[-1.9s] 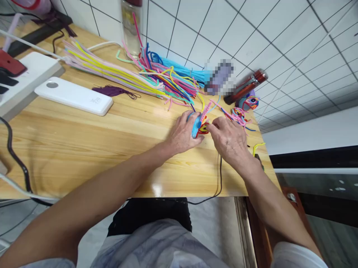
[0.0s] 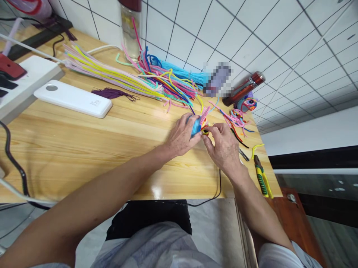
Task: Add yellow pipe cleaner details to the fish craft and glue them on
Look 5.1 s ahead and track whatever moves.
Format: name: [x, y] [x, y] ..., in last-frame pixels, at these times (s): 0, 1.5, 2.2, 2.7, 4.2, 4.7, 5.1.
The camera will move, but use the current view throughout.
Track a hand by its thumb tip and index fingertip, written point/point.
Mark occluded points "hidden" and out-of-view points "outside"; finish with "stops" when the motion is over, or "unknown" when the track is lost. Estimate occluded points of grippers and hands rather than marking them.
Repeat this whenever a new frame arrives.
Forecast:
right hand: [204, 135]/[204, 129] [205, 135]/[201, 129] [210, 139]/[206, 135] stops

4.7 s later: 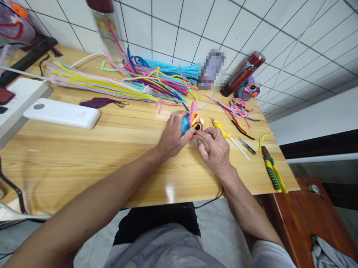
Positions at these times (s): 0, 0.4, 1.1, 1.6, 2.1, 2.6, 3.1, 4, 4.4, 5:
right hand: [201, 140]/[194, 132] [203, 138]/[196, 132] [202, 138]/[196, 132] [203, 137]/[195, 133] [202, 137]/[195, 132] [201, 138]/[194, 131] [201, 137]/[194, 131] [203, 131]/[200, 128] [203, 132]/[200, 130] [200, 137]/[198, 135]

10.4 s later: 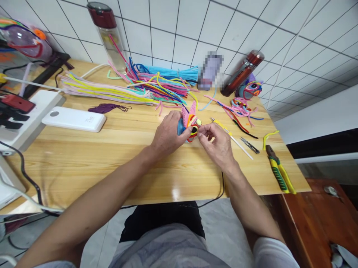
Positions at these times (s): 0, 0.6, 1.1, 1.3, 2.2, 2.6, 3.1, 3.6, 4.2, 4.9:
left hand: [189, 127]/[184, 123] [190, 129]/[187, 123] [189, 128]/[181, 119] stops
right hand: [199, 134]/[198, 133] [198, 133]/[200, 132] [197, 131]/[201, 130] [194, 131]/[197, 129] [192, 132]/[196, 129] [192, 130]/[195, 130] [192, 130]/[195, 131] [193, 131]/[196, 131] [193, 130]/[196, 131] [197, 131]/[197, 128]

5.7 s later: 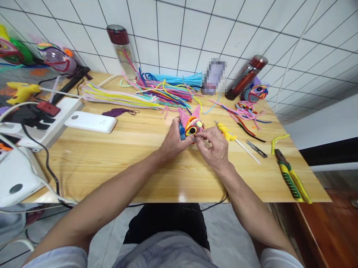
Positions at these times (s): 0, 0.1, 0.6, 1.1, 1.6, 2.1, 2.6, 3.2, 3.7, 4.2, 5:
pipe cleaner fish craft with pink fins: [191, 127] [191, 128] [191, 128] [189, 127] [193, 123] [200, 125] [200, 128] [200, 128] [200, 128] [201, 129] [189, 134]
left hand: [194, 136]/[186, 120] [193, 136]/[186, 120] [189, 134]/[186, 120] [196, 139]/[184, 117] [193, 132]/[186, 112] [204, 140]/[190, 115] [200, 135]/[192, 117] [199, 137]/[192, 117] [198, 136]/[193, 116] [172, 115]/[175, 112] [168, 109]/[168, 114]
right hand: [198, 137]/[193, 136] [197, 138]/[192, 135] [209, 131]/[205, 129] [200, 135]/[201, 128] [202, 134]/[201, 122] [206, 141]/[202, 126] [204, 143]/[203, 128] [204, 143]/[203, 127] [205, 142]/[203, 128] [206, 141]/[204, 129] [196, 143]/[194, 127]

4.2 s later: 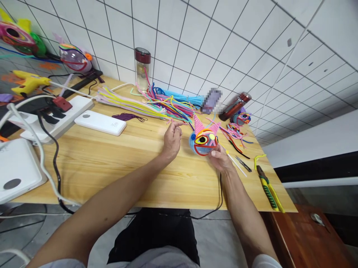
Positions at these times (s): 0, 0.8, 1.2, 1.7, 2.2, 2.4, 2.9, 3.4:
pipe cleaner fish craft with pink fins: [204, 141] [193, 145] [193, 145] [196, 144] stops
left hand: [180, 127]/[183, 125] [175, 121]/[175, 126] [166, 119]/[168, 124] [189, 136]/[186, 132] [191, 143]/[193, 137] [193, 140]/[192, 137] [200, 151]/[197, 135] [196, 144]/[195, 136]
right hand: [210, 152]/[206, 142] [199, 153]/[196, 139] [196, 155]/[196, 142] [193, 155]/[196, 141] [193, 156]/[200, 146] [193, 156]/[201, 149] stops

